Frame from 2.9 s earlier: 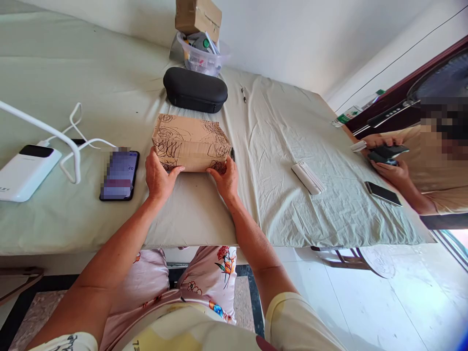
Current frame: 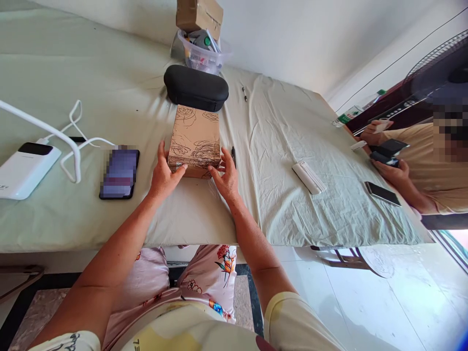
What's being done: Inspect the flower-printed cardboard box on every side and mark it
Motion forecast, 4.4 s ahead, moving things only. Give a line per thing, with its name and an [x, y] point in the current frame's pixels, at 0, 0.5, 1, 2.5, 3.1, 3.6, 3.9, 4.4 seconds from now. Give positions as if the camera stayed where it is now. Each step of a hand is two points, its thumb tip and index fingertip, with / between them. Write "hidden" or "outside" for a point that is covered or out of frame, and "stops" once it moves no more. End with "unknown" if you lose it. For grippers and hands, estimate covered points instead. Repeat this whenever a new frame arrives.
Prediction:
left hand: [184, 165]/[164, 140] [183, 173]/[177, 161] [189, 172]/[174, 158] [185, 169]/[169, 158] [184, 168]/[169, 155] [177, 167]/[157, 146] [172, 168]/[151, 141] [163, 155]/[156, 136]
right hand: [207, 166]/[219, 146] [202, 175]/[211, 157] [195, 171]/[214, 154] [202, 165]/[208, 158] [203, 165]/[207, 157] [201, 169]/[203, 160] [196, 174]/[197, 168] [190, 180]/[184, 174]

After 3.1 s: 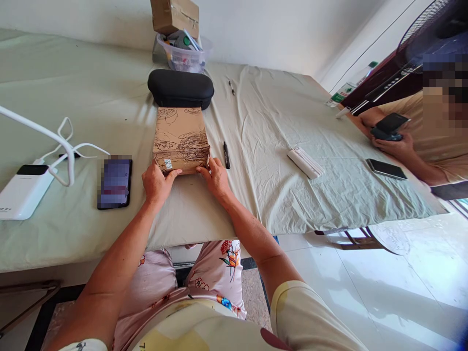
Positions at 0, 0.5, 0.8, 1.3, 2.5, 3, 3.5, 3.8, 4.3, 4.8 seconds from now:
flower-printed cardboard box: [181, 141] [176, 140] [177, 141] [176, 143] [188, 149] [180, 149] [172, 142] [174, 144] [182, 144] [183, 144]
left hand: [177, 169]/[162, 159] [171, 170]/[148, 152] [166, 172]/[142, 148] [153, 159]/[145, 142] [171, 168]/[173, 162] [159, 162]/[159, 157] [143, 157]/[142, 149] [148, 156]/[133, 145] [179, 167]/[143, 145] [179, 167]/[145, 148]
right hand: [196, 164]/[199, 156] [194, 169]/[196, 160] [190, 174]/[190, 168] [184, 180]/[178, 175] [208, 157]/[211, 146] [214, 153]/[214, 152] [207, 157]/[208, 150] [207, 157]/[209, 154] [195, 164]/[210, 154] [197, 163]/[210, 157]

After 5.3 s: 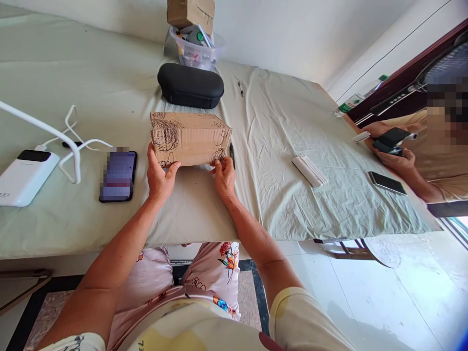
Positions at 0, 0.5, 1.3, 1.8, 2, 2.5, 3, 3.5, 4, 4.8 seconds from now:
left hand: [178, 162]/[152, 140] [176, 163]/[153, 142] [178, 164]/[152, 141] [171, 158]/[143, 139] [155, 154]/[137, 139] [157, 153]/[152, 148] [162, 164]/[157, 156] [186, 168]/[151, 144] [182, 167]/[148, 146] [167, 164]/[155, 155]
right hand: [215, 157]/[216, 160] [212, 158]/[216, 163] [210, 159]/[217, 166] [215, 156]/[217, 164] [225, 156]/[223, 161] [220, 155]/[222, 155] [213, 166]/[216, 165] [201, 166]/[215, 160] [201, 166]/[216, 161] [209, 160]/[215, 165]

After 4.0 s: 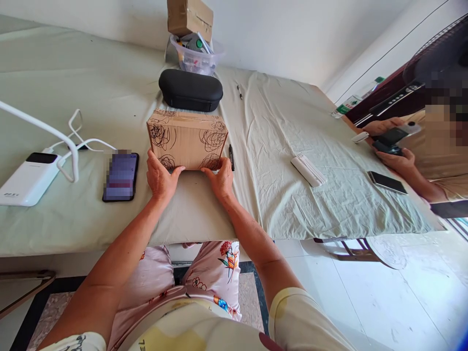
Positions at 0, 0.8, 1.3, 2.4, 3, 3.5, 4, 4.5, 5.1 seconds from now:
flower-printed cardboard box: [187, 140] [186, 140] [188, 142] [191, 149] stops
left hand: [183, 168]/[150, 148] [168, 165]/[157, 157] [171, 163]/[145, 135] [165, 156]/[154, 141] [167, 162]/[153, 141] [168, 160]/[154, 140] [170, 162]/[153, 141] [179, 162]/[152, 140] [182, 161]/[153, 139]
right hand: [201, 167]/[216, 162] [209, 161]/[215, 166] [215, 158]/[229, 140] [221, 157]/[226, 148] [222, 160]/[226, 145] [223, 159]/[226, 145] [218, 158]/[225, 146] [213, 160]/[230, 142] [208, 162]/[222, 147]

